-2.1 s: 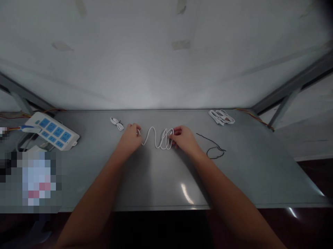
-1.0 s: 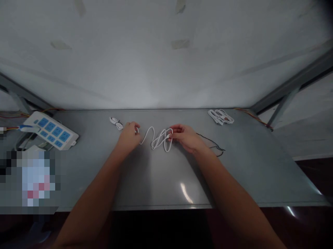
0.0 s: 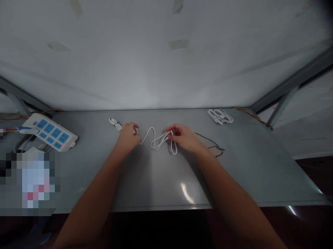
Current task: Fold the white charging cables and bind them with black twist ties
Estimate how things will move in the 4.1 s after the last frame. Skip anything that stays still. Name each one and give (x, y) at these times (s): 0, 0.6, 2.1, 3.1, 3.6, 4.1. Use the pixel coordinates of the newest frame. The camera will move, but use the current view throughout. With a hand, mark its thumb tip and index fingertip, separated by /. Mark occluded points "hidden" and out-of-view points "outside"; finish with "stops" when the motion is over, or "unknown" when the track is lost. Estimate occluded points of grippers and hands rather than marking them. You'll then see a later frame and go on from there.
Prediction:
white charging cable: (161, 140) (159, 140) (164, 128) (162, 122) stops
left hand: (135, 135)/(139, 128) (134, 135)/(138, 128) (106, 117)/(111, 115) (153, 129)/(155, 125) (153, 128)/(156, 124) (150, 125)/(152, 121)
right hand: (168, 136)/(166, 132) (171, 144)/(165, 133) (224, 111)/(224, 114) (174, 127)/(175, 126) (174, 127)/(174, 126) (178, 123)/(179, 121)

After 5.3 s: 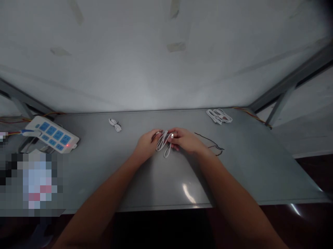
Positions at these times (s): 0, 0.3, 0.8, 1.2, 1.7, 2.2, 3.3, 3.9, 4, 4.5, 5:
white charging cable: (165, 142) (163, 140) (162, 132) (163, 135) (160, 135) (159, 134) (160, 134) (159, 130) stops
black twist tie: hidden hidden hidden hidden (210, 153) (208, 155) (208, 139) (158, 125) (156, 124) (154, 127) (165, 125)
bunch of black twist ties: (214, 145) (214, 145) (214, 145) (214, 145) (210, 146) (203, 147) stops
left hand: (160, 134)/(164, 133) (162, 131)/(164, 130) (161, 129)/(160, 127) (160, 129)/(162, 131) (155, 126)/(157, 131) (154, 126)/(157, 130) (156, 127)/(157, 130) (158, 129)/(158, 131) (159, 129)/(159, 131) (156, 125)/(158, 130) (151, 128)/(152, 126)
right hand: (166, 141)/(166, 135) (164, 138)/(164, 133) (167, 126)/(167, 128) (165, 129)/(160, 135) (211, 143)/(210, 144) (199, 146)/(203, 147) (211, 120)/(217, 123) (165, 137)/(168, 141) (164, 137)/(166, 142) (163, 138)/(162, 142) (167, 136)/(167, 137)

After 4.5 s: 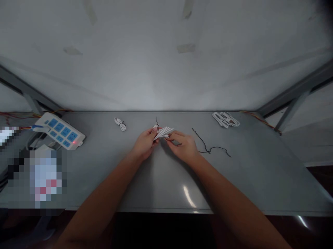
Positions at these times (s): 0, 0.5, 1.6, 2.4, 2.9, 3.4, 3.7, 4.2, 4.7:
white charging cable: (163, 132) (162, 131) (160, 134) (160, 134) (163, 136) (166, 141) (167, 136) (164, 135) (168, 139)
black twist tie: (159, 127) (170, 126) (156, 132) (160, 131) (165, 135) (168, 137) (168, 135) stops
left hand: (161, 126)/(162, 131) (156, 128)/(157, 127) (157, 131)/(156, 132) (160, 134)/(160, 130) (162, 137)/(166, 135) (168, 134)/(167, 138) (168, 133)/(168, 136) (166, 133)/(167, 135) (167, 140)/(170, 139)
right hand: (168, 139)/(167, 144) (172, 137)/(172, 139) (165, 142)/(162, 145) (168, 137)/(162, 139) (171, 137)/(167, 140) (173, 137)/(170, 141) (173, 136)/(172, 139) (171, 136)/(165, 136) (172, 135)/(170, 136)

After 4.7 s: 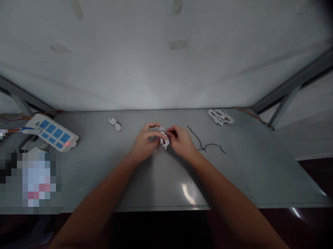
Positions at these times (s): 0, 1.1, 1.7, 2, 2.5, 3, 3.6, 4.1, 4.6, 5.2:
white charging cable: (163, 138) (163, 137) (166, 133) (162, 131) (159, 132) (162, 133) (160, 129) (154, 124) (159, 125) (158, 125)
black twist tie: (163, 132) (163, 131) (166, 128) (163, 131) (161, 133) (163, 132) (163, 127) (155, 121) (160, 122) (160, 123)
left hand: (163, 139)/(165, 138) (159, 137)/(169, 135) (169, 137)/(161, 129) (165, 134)/(159, 132) (161, 131)/(163, 133) (156, 137)/(162, 143) (157, 137)/(163, 130) (148, 130)/(150, 122) (158, 136)/(157, 123) (151, 132)/(149, 123)
right hand: (168, 133)/(166, 135) (168, 133)/(166, 134) (173, 130)/(170, 131) (170, 132)/(167, 134) (165, 135)/(161, 136) (167, 133)/(168, 136) (180, 128)/(180, 120) (171, 131)/(173, 120) (170, 132)/(172, 121) unknown

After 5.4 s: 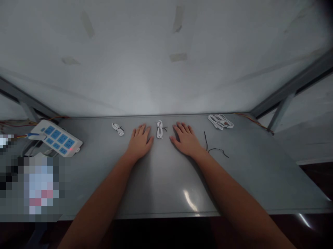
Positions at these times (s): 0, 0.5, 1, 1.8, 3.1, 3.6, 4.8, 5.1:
left hand: (152, 137)/(151, 128) (152, 137)/(150, 127) (152, 137)/(150, 128) (152, 137)/(150, 128) (152, 137)/(150, 128) (152, 137)/(150, 128) (161, 138)/(163, 128) (161, 142)/(164, 134)

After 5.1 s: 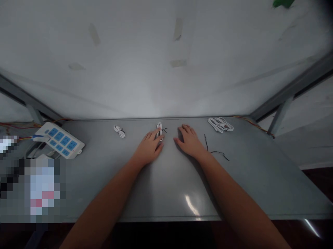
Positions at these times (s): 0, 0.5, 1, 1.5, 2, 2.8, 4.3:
white charging cable: (159, 131) (123, 128) (116, 128) stops
white charging cable: (216, 125) (212, 124) (173, 134) (167, 140) (165, 140) stops
black twist tie: (162, 129) (126, 127) (122, 127) (118, 127) stops
tied white cable bundle: (120, 131) (116, 129) (108, 131) stops
left hand: (162, 144)/(165, 137) (133, 134)/(128, 132) (133, 132)/(126, 124) (159, 142)/(164, 134) (159, 143)/(167, 137) (151, 138)/(159, 137) unknown
right hand: (176, 138)/(179, 129) (204, 130)/(209, 128) (173, 144)/(169, 141) (172, 143)/(175, 142) (170, 147)/(169, 146) (170, 147)/(171, 145) (183, 132)/(184, 131)

